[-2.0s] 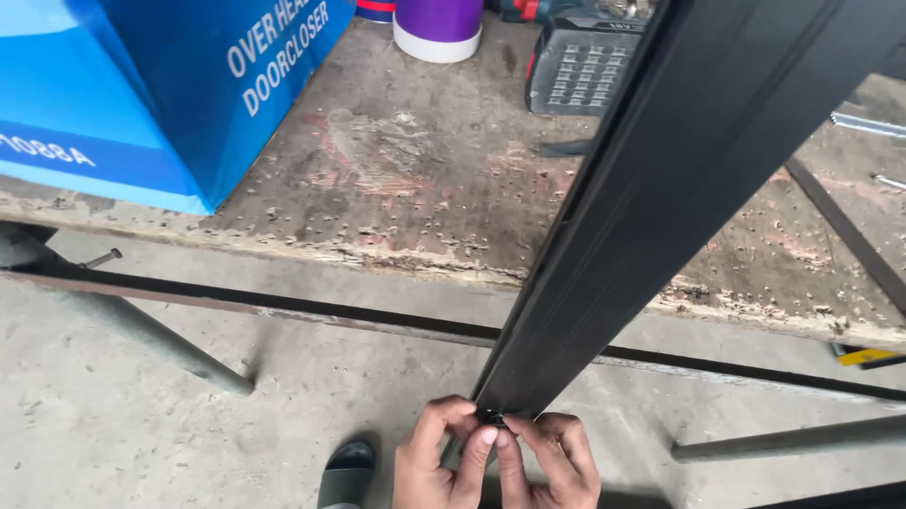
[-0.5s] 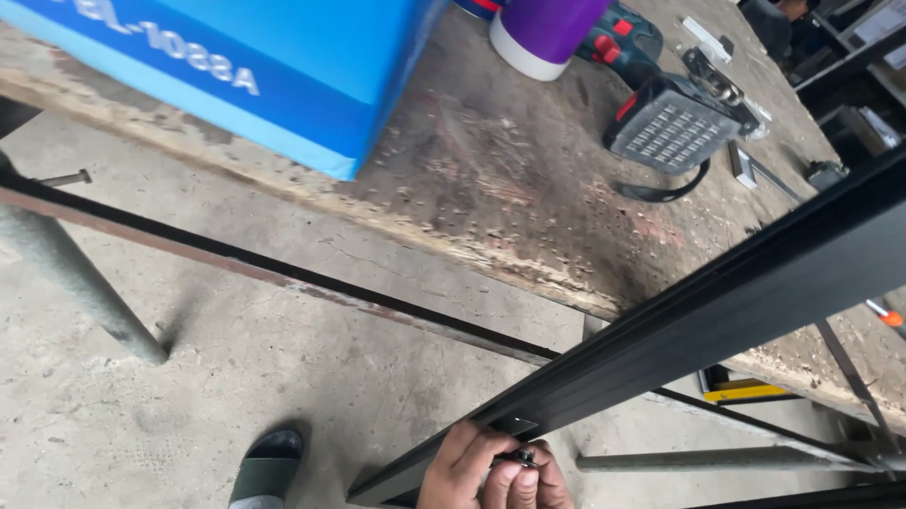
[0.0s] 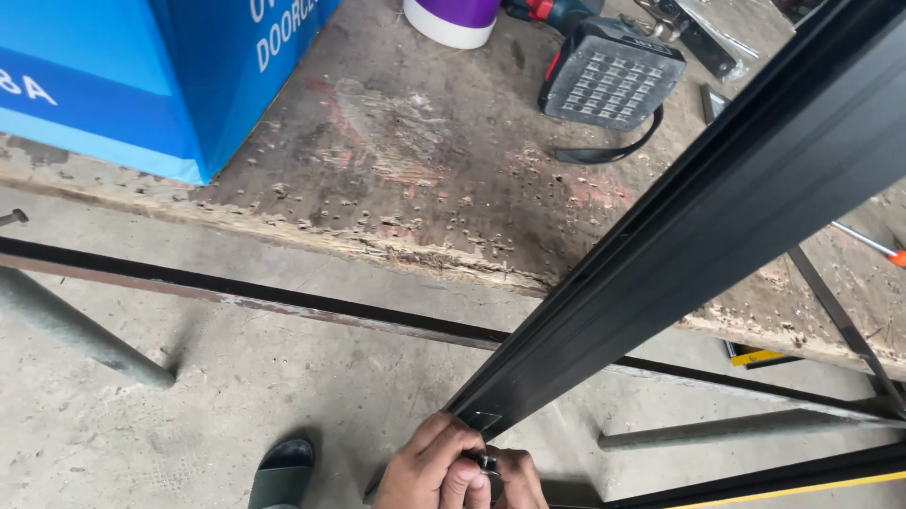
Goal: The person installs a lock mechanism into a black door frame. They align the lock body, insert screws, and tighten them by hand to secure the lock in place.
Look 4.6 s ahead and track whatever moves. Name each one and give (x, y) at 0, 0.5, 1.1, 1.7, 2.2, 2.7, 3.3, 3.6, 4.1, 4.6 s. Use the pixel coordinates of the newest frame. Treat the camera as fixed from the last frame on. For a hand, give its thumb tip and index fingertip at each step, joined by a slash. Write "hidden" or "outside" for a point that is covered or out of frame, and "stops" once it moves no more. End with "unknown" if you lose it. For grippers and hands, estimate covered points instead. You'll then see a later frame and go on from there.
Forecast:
small black lock mechanism: (484, 462) (478, 462) (475, 458) (486, 449) (482, 454) (486, 451) (477, 448) (486, 445) (485, 436) (479, 436)
left hand: (469, 461)/(479, 447) (465, 460)/(474, 448) (467, 456)/(476, 443) (471, 449)/(483, 442) (475, 455)/(474, 447) (481, 458)/(488, 444) (470, 452)/(475, 441) (478, 446)/(483, 438) (477, 445)/(479, 428) (480, 442)/(480, 429)
right hand: (477, 466)/(469, 457) (480, 470)/(463, 459) (469, 466)/(475, 455) (476, 458)/(490, 440) (484, 461)/(497, 442) (486, 459)/(489, 449) (470, 462)/(483, 430) (476, 451)/(523, 434) (472, 452)/(467, 446) (476, 468)/(453, 443)

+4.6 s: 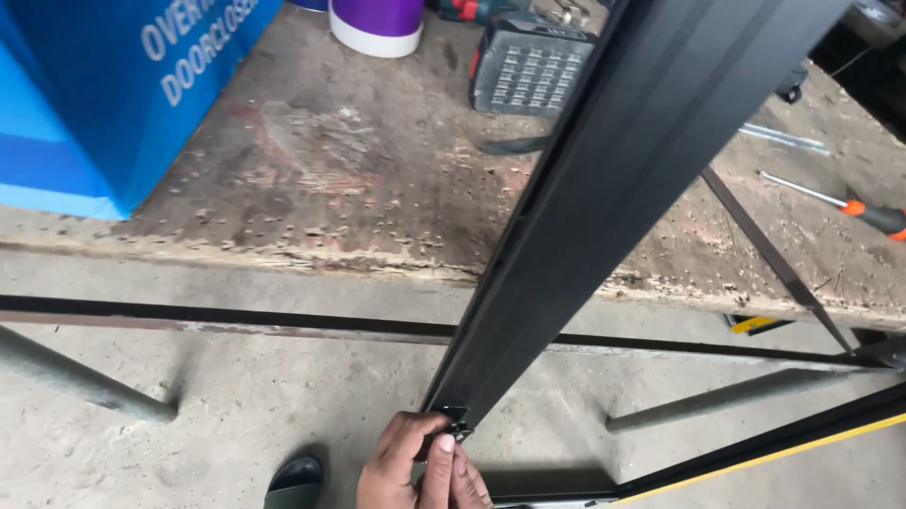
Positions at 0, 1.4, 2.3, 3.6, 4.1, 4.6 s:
left hand: (447, 435)/(450, 422) (465, 425)/(459, 412) (446, 414)/(421, 378) (449, 409)/(447, 380) (443, 411)/(448, 393) (431, 463)/(432, 406)
right hand: (460, 461)/(439, 440) (462, 438)/(451, 426) (446, 434)/(442, 436) (445, 433)/(437, 436) (445, 429)/(437, 436) (515, 418)/(511, 414)

